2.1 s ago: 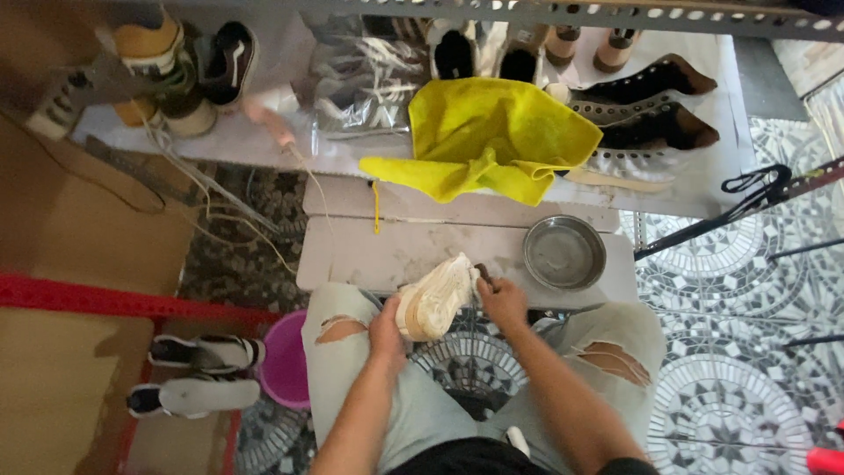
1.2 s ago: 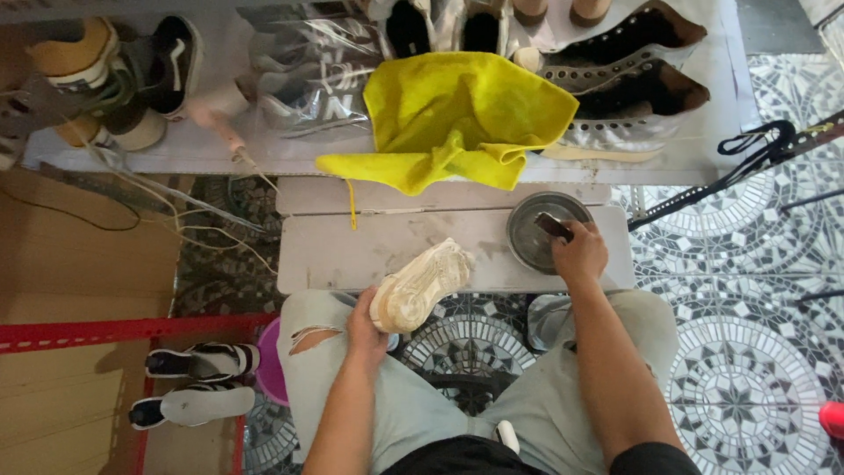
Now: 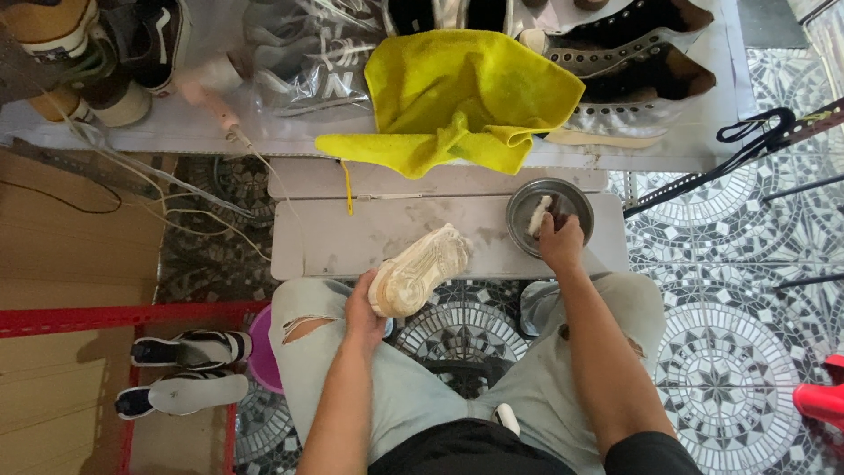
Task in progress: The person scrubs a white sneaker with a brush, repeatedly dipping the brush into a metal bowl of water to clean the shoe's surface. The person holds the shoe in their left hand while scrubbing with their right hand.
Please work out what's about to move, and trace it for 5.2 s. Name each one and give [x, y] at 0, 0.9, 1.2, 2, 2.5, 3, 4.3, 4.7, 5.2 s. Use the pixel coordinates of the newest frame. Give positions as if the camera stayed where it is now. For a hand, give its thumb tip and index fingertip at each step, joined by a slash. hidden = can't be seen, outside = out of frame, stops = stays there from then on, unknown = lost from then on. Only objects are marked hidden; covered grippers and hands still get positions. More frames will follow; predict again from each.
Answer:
white sneaker with tan sole: [418, 270] [422, 281] [420, 284] [421, 291] [424, 289] [425, 287] [409, 285] [408, 279] [409, 286]
dark-handled scrub brush: [545, 215] [495, 269] [499, 269] [493, 269] [490, 268] [483, 263] [461, 256] [460, 254] [457, 263]
left hand: [376, 271]/[385, 271] [381, 277]/[389, 280] [382, 275]/[387, 280] [381, 285]/[390, 288] [382, 284]/[390, 283] [383, 280]/[393, 280] [367, 280]/[379, 281] stops
right hand: [548, 216]/[557, 222] [504, 276]/[495, 278] [502, 274]/[504, 274] [489, 276]/[497, 276] [488, 279]/[487, 276] [482, 271]/[478, 265] [458, 267]/[470, 265] [456, 272]/[465, 269] [455, 273]/[468, 270]

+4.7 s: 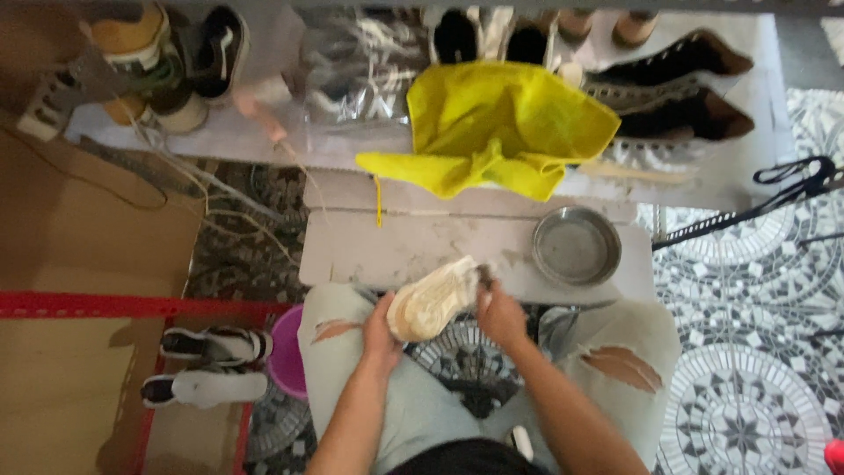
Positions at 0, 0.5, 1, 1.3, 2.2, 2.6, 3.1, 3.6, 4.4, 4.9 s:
white sneaker with tan sole: [431, 301] [431, 308] [430, 309] [431, 306] [427, 307] [428, 304] [431, 304] [417, 291] [413, 287] [435, 306]
dark-handled scrub brush: [483, 280] [479, 289] [466, 289] [467, 284] [466, 288] [470, 281] [521, 292] [503, 282] [502, 270] [493, 272]
left hand: [393, 300]/[403, 301] [393, 302]/[403, 302] [394, 301]/[403, 301] [393, 301]/[404, 302] [392, 299]/[405, 303] [393, 298]/[404, 302] [391, 296]/[400, 298] [373, 294]/[390, 286] [363, 298]/[385, 287] [393, 301]/[410, 299]
right hand: [478, 298]/[486, 295] [477, 299]/[489, 297] [471, 301]/[479, 298] [468, 300]/[480, 296] [461, 307]/[476, 295] [463, 297]/[479, 293] [512, 298]/[525, 301] [497, 293]/[515, 282] [503, 280]/[506, 280] [491, 283]/[499, 277]

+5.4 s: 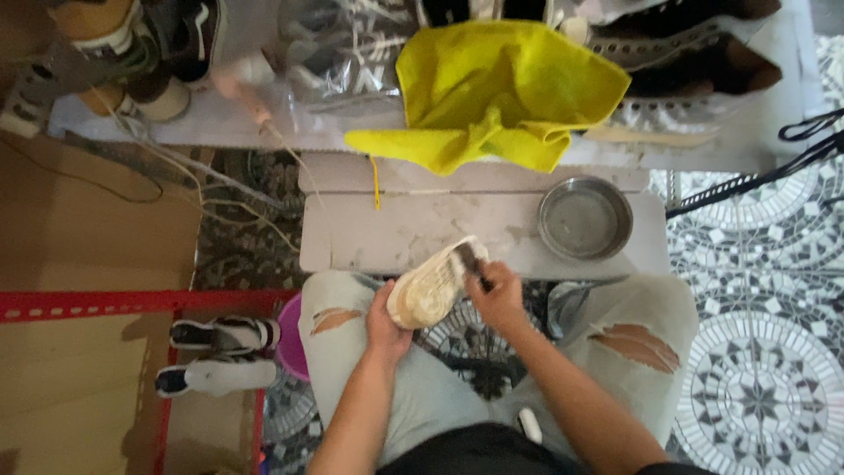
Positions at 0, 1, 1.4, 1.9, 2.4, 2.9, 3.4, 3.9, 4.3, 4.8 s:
dark-handled scrub brush: [470, 261] [440, 264] [434, 295] [441, 292] [457, 282] [470, 257] [480, 257] [477, 248] [499, 250] [448, 266]
right hand: [473, 270]/[479, 268] [437, 281]/[447, 293] [436, 307]/[447, 300] [449, 298]/[457, 305] [463, 291]/[469, 294] [468, 280]/[475, 285] [476, 268]/[481, 276] [478, 260]/[483, 257] [487, 266]/[501, 265] [451, 277]/[459, 277]

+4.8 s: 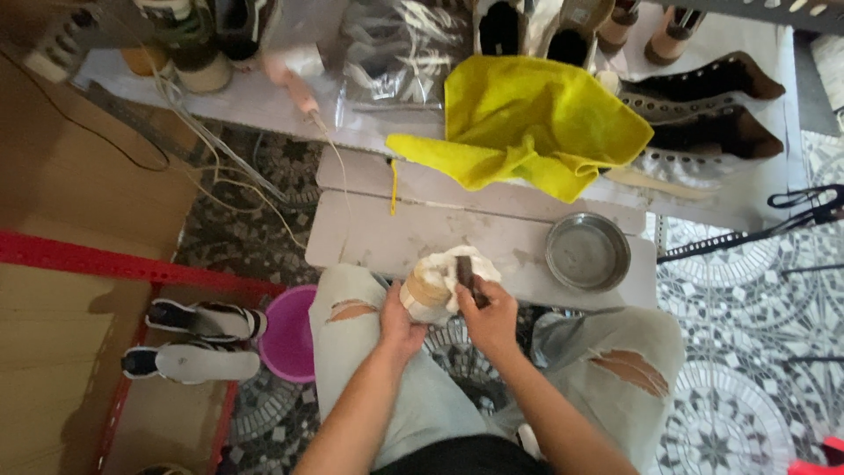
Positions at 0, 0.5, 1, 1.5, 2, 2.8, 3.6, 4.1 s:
white sneaker with tan sole: [443, 284] [445, 288] [444, 299] [447, 295] [449, 305] [449, 308] [445, 296] [444, 286]
dark-handled scrub brush: [464, 274] [469, 268] [451, 275] [463, 287] [480, 289] [502, 269] [498, 281] [496, 269]
left hand: [402, 280]/[421, 277] [407, 281]/[425, 281] [417, 284]/[431, 284] [424, 281]/[433, 284] [423, 286]/[421, 297] [425, 290]/[423, 297] [408, 280]/[412, 283] [402, 280]/[409, 282]
right hand: [466, 284]/[472, 286] [469, 280]/[476, 291] [450, 291]/[459, 280] [467, 304]/[472, 299] [485, 296]/[488, 301] [503, 282]/[505, 287] [494, 290]/[497, 293] [489, 290]/[495, 295]

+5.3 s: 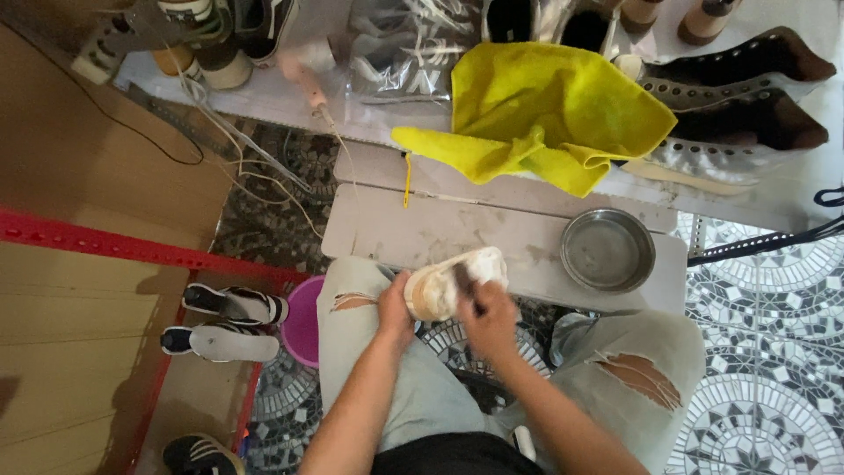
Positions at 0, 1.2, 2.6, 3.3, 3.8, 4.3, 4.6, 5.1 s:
dark-handled scrub brush: [464, 281] [479, 277] [459, 276] [472, 281] [533, 269] [499, 260] [482, 267] [486, 268]
right hand: [470, 291]/[475, 301] [477, 288]/[484, 301] [448, 292]/[460, 305] [475, 290]/[479, 303] [532, 274]/[535, 274] [499, 268]/[506, 265] [487, 277]/[490, 277] [489, 280]/[501, 273]

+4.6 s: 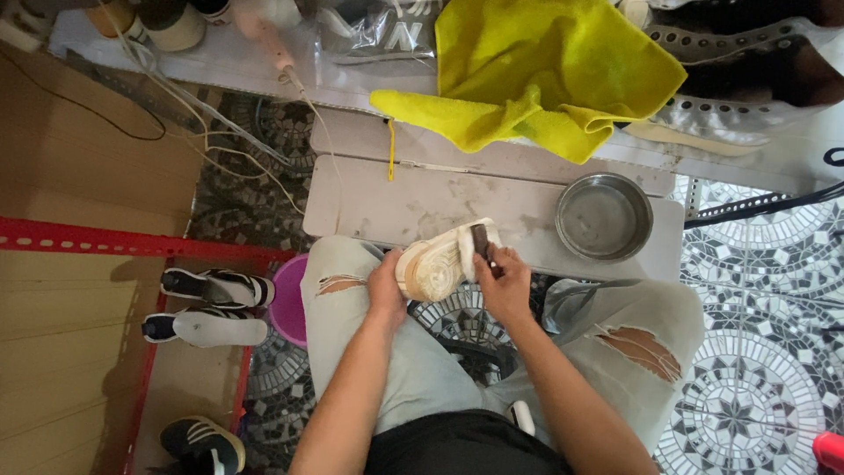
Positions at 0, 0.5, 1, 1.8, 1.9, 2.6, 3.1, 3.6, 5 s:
dark-handled scrub brush: [476, 244] [481, 246] [452, 268] [471, 256] [482, 251] [454, 262] [456, 263] [478, 245] [475, 250]
right hand: [481, 254]/[484, 254] [484, 258]/[496, 250] [448, 283]/[459, 288] [467, 276]/[474, 287] [473, 270]/[479, 280] [456, 279]/[467, 283] [469, 265]/[477, 272] [482, 254]/[490, 263] [479, 256]/[484, 262]

